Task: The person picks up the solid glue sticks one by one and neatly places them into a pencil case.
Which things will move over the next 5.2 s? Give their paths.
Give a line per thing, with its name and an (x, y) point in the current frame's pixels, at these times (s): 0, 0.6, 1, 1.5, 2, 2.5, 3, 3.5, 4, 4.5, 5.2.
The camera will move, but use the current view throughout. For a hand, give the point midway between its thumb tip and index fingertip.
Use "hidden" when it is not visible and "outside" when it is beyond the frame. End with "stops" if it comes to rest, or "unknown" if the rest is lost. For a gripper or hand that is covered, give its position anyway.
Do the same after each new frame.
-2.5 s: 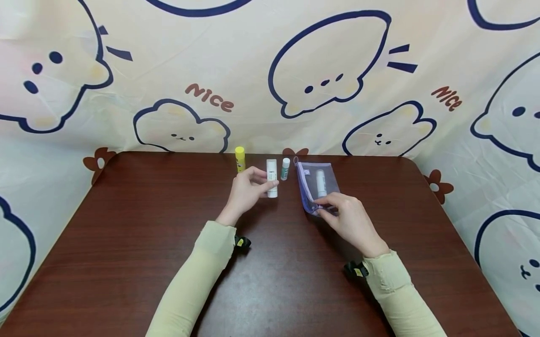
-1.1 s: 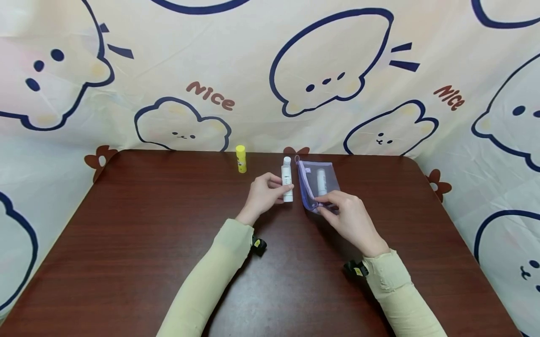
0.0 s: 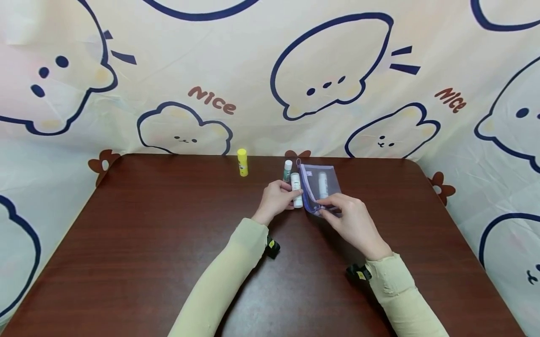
large white glue stick: (297, 190) (301, 192) (303, 189) (310, 187) (320, 187) stops
left hand: (291, 191) (295, 193) (298, 190) (303, 187) (299, 185) (286, 180) (273, 174) (259, 168) (249, 163) (239, 158) (230, 156)

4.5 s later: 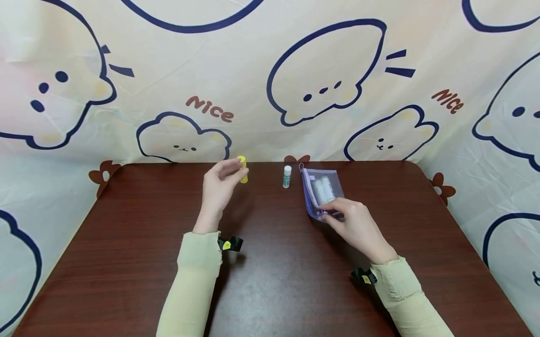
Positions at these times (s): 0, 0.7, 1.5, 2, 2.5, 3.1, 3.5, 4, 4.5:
left hand: (238, 165) (229, 164) (228, 167) (228, 169) (229, 172) (235, 170) (238, 170) (239, 172) (240, 177)

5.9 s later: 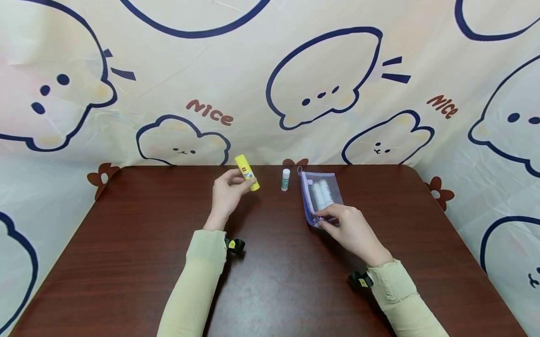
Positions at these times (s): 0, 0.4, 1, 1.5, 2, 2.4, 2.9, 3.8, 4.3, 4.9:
yellow glue stick: (247, 173) (250, 173) (257, 175) (263, 178) (270, 182) (275, 188) (283, 193) (294, 199) (294, 200) (298, 201)
left hand: (245, 176) (248, 177) (254, 178) (260, 181) (266, 185) (271, 191) (279, 197) (289, 202) stops

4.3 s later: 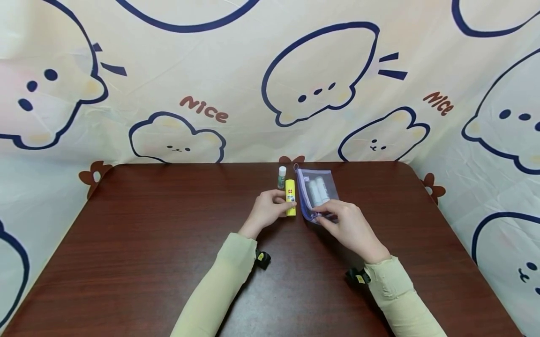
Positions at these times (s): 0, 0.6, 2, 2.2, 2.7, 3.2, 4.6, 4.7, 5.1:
yellow glue stick: (290, 198) (294, 198) (302, 196) (304, 195) (312, 194) stops
left hand: (287, 200) (290, 199) (297, 194) (298, 194) (298, 191) (294, 185) (276, 173) (274, 172) (270, 171)

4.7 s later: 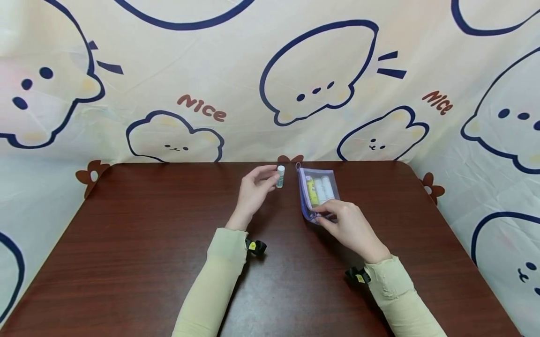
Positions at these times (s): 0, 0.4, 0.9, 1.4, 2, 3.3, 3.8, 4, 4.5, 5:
left hand: (272, 171) (269, 170) (271, 175) (274, 175) (275, 174) (279, 184) stops

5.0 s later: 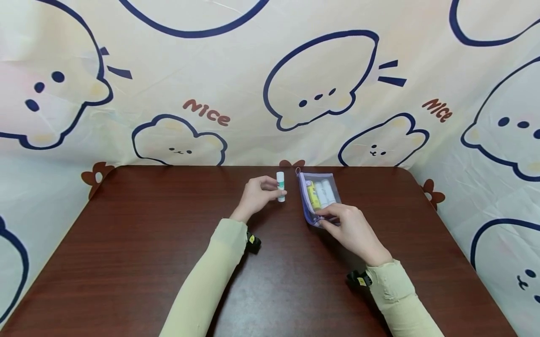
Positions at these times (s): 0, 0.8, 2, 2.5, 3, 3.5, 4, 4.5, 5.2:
small green and white glue stick: (281, 186) (282, 191) (285, 194) (289, 197) (293, 198) (296, 199) (299, 200) (301, 199) (306, 198)
left hand: (277, 188) (278, 193) (281, 196) (285, 199) (289, 201) (292, 200) (294, 200) (296, 199) (295, 195)

